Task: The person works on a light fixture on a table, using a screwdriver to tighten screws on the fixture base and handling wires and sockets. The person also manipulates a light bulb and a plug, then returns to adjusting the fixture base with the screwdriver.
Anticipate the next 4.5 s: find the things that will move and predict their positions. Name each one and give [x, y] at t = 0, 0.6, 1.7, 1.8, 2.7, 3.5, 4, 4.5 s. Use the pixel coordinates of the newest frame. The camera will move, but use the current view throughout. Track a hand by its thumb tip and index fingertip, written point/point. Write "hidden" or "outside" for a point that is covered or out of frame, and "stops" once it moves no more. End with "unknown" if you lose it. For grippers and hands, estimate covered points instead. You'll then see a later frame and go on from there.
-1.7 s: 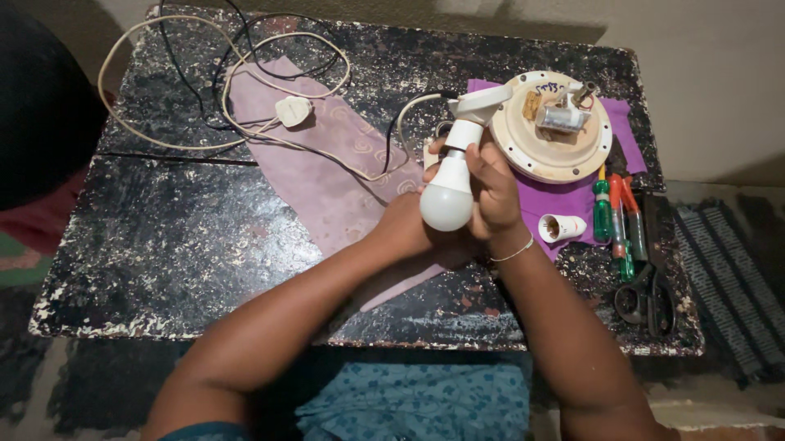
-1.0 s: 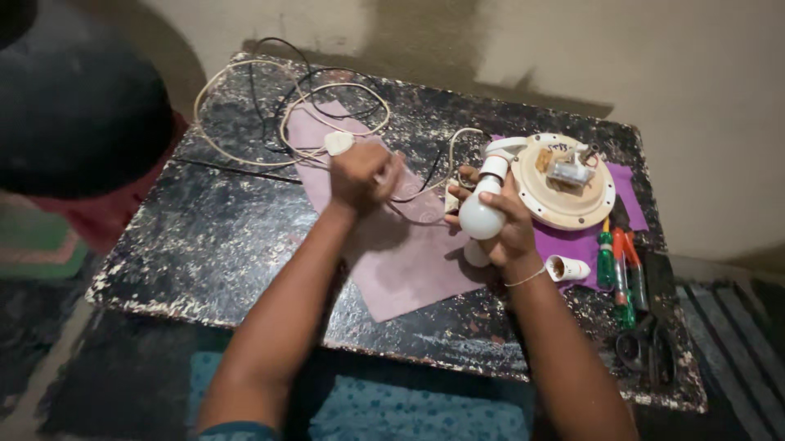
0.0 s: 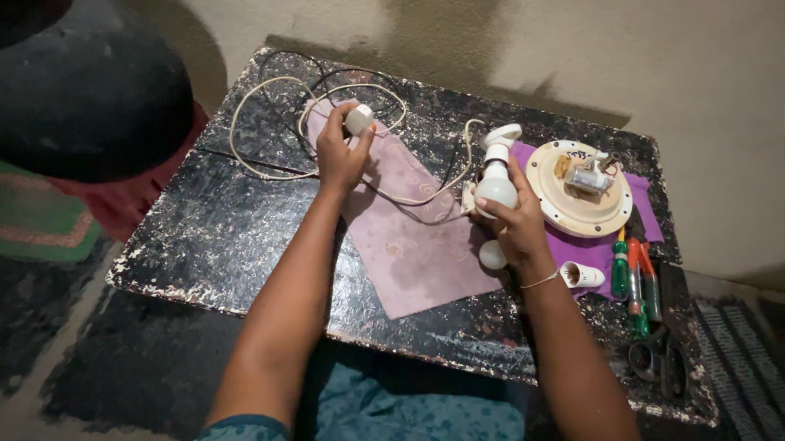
large white bulb in white holder: [495, 181] [514, 168] [423, 187] [421, 183] [386, 124] [391, 115] stops
white plug with cord: [358, 120] [375, 130] [354, 119] [349, 111] [335, 92] [363, 115] [356, 114] [356, 114]
small bulb in red holder: [493, 254] [493, 254] [493, 254] [493, 254] [493, 254] [493, 254] [516, 248] [485, 211]
left hand: [372, 126]/[356, 105] [389, 139]/[369, 107] [366, 130]/[344, 100] [364, 118]/[339, 92] [350, 101]/[324, 78] [349, 114]/[349, 94] [407, 141]/[416, 137] [460, 199]/[468, 177]
right hand: [481, 203]/[506, 155] [509, 181]/[542, 157] [411, 223]/[430, 188] [409, 220]/[429, 183] [378, 160]/[397, 136] [419, 145]/[415, 131] [515, 208]/[548, 210] [481, 194]/[499, 174]

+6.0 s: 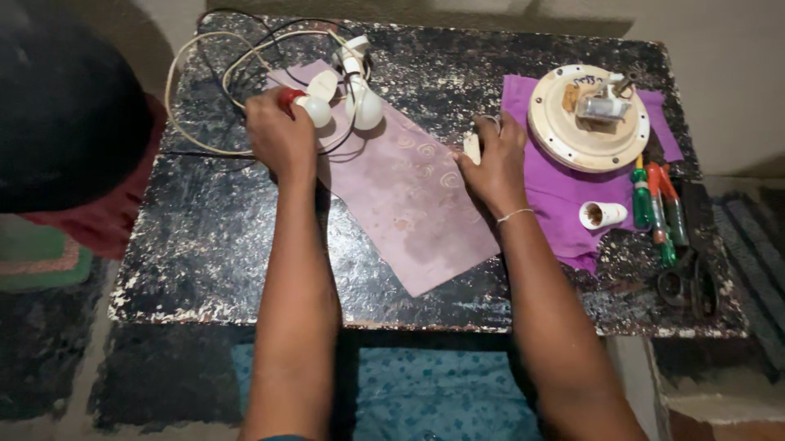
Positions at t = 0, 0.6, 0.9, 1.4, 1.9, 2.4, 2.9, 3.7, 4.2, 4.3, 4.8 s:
roll of dark tape: [487, 125] [485, 135] [480, 130] [432, 141] [333, 144] [266, 199] stops
cream rectangular switch: [471, 147] [473, 146] [467, 146] [433, 168] [341, 177] [273, 224] [284, 215] stops
white lamp socket: [602, 216] [602, 216] [602, 216] [602, 216] [602, 216] [602, 216] [602, 216] [367, 162] [294, 178] stops
left hand: [290, 104]/[284, 92] [375, 108]/[380, 99] [382, 112]/[387, 106] [415, 137]/[427, 119] [423, 145]/[423, 140] [427, 150]/[427, 147] [428, 147]/[432, 146] [428, 162]/[430, 147] [421, 140]/[425, 138] [422, 139]/[425, 138] [430, 137]/[436, 128]
right hand: [456, 158]/[479, 117] [467, 153]/[483, 137] [463, 151]/[477, 139] [427, 172]/[434, 156] [335, 193]/[338, 171] [277, 228]/[264, 210] [571, 190]/[556, 158] [371, 190]/[366, 159] [279, 184]/[286, 162] [278, 186]/[284, 162] [359, 166]/[365, 143]

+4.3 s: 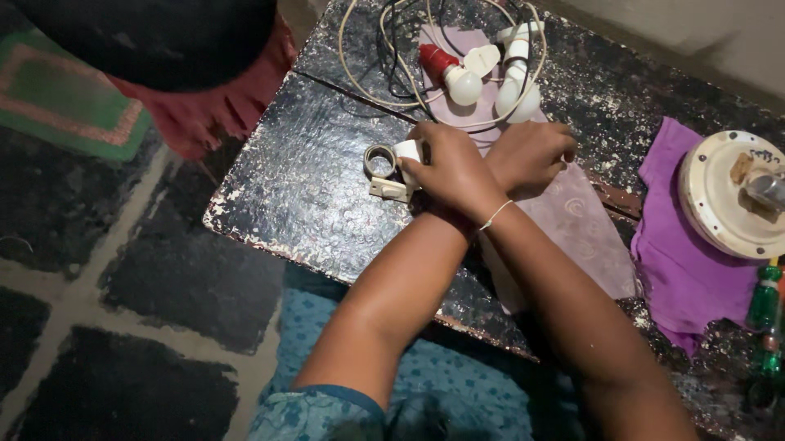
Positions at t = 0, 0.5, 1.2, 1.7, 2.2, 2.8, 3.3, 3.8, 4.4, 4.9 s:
round cream fixture base: [741, 194] [741, 194] [737, 190] [738, 186] [737, 188] [702, 186] [655, 188] stops
purple cloth: [689, 260] [689, 260] [689, 260] [689, 260] [678, 260] [642, 257] [605, 264] stops
green and yellow screwdriver: [767, 294] [767, 294] [767, 294] [767, 294] [767, 294] [767, 294] [767, 294] [676, 281] [728, 236] [742, 227]
orange-handled pliers: outside outside outside outside outside outside outside [707, 245] [715, 252] [721, 268]
left hand: [558, 161]/[562, 161] [567, 161]/[577, 154] [582, 190]/[592, 181] [648, 236]/[656, 209] [681, 242]/[644, 194] [611, 238]/[613, 201] [536, 271]/[542, 235] [608, 158]/[610, 141] [603, 179]/[609, 166] [598, 171]/[602, 165]
right hand: [401, 161]/[414, 139] [502, 174]/[518, 151] [784, 218]/outside [784, 208]/outside [763, 210]/outside [728, 203]/[770, 197] [734, 219]/[740, 207] [673, 253]/[711, 217] [723, 245]/[739, 229] [717, 246]/[740, 243]

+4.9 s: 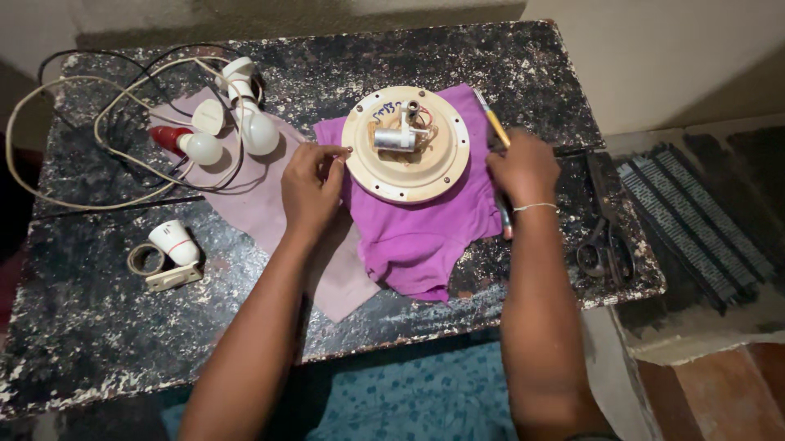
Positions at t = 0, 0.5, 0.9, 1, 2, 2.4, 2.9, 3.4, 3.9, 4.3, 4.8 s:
green and yellow screwdriver: [500, 132] [515, 140] [501, 135] [495, 135] [535, 128] [503, 148] [492, 158] [480, 166] [479, 174] [490, 169] [475, 193]
orange-handled pliers: [497, 178] [506, 171] hidden hidden hidden hidden hidden [516, 175] stops
left hand: [341, 160]/[342, 153] [337, 166]/[340, 158] [351, 170]/[343, 140] [357, 174]/[348, 139] [399, 152]/[364, 96] [342, 122]/[330, 91] [346, 151]/[340, 117] [389, 142]/[390, 114] [389, 139]/[390, 119] [352, 106]/[350, 93] [388, 148]/[372, 120]
right hand: [489, 159]/[506, 146] [511, 148]/[517, 128] [513, 128]/[499, 98] [505, 129]/[496, 92] [528, 101]/[502, 105] [480, 116]/[476, 104] [467, 122]/[466, 112] [460, 132]/[452, 139] [455, 137]/[448, 142] [471, 134]/[467, 117] [444, 147]/[451, 133]

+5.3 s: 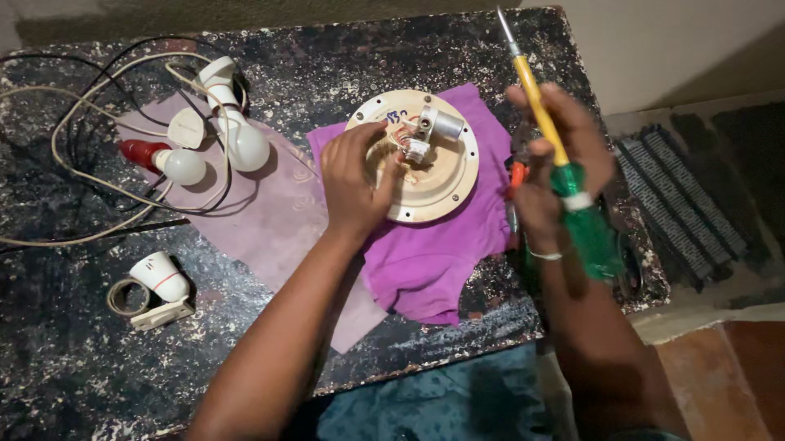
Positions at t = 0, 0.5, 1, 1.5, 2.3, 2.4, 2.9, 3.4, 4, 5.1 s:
round cream fixture base: [412, 156] [422, 153] stops
green and yellow screwdriver: [562, 165] [501, 176] [505, 190] [543, 166] [516, 115] [494, 134] [469, 176] [464, 182] [472, 178] [478, 171]
left hand: [397, 156]/[383, 129] [422, 171]/[421, 147] [411, 162]/[402, 126] [417, 162]/[397, 126] [438, 168]/[419, 130] [437, 167]/[416, 127] [418, 156]/[407, 124] [416, 156]/[411, 122] [417, 156]/[413, 130] [417, 156]/[412, 129]
right hand: [537, 147]/[545, 104] [467, 154]/[485, 145] [468, 170]/[488, 156] [535, 147]/[556, 103] [508, 133]/[522, 88] [490, 145]/[497, 119] [464, 183]/[471, 181] [467, 194]/[474, 185] [472, 189]/[483, 187] [479, 177]/[486, 178]

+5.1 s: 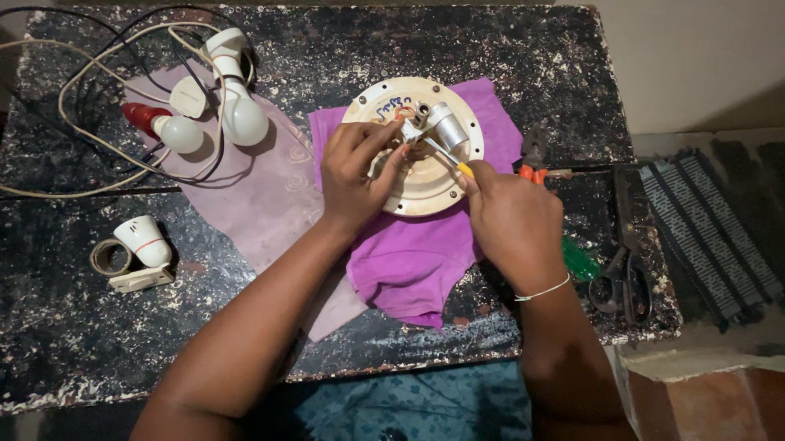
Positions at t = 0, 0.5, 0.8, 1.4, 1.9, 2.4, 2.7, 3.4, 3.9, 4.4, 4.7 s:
green and yellow screwdriver: [467, 172] [469, 171] [469, 171] [466, 167] [465, 162] [466, 160] [469, 155] [464, 158] [464, 160] [472, 161] [538, 178]
right hand: [466, 178]/[476, 179] [465, 177]/[474, 175] [468, 178]/[477, 179] [464, 174]/[466, 158] [463, 167]/[472, 172] [462, 170]/[470, 153] [474, 165]/[472, 147] [466, 169]/[470, 154] [461, 163]/[466, 161] [476, 165]/[475, 158] [550, 122]/[543, 90]

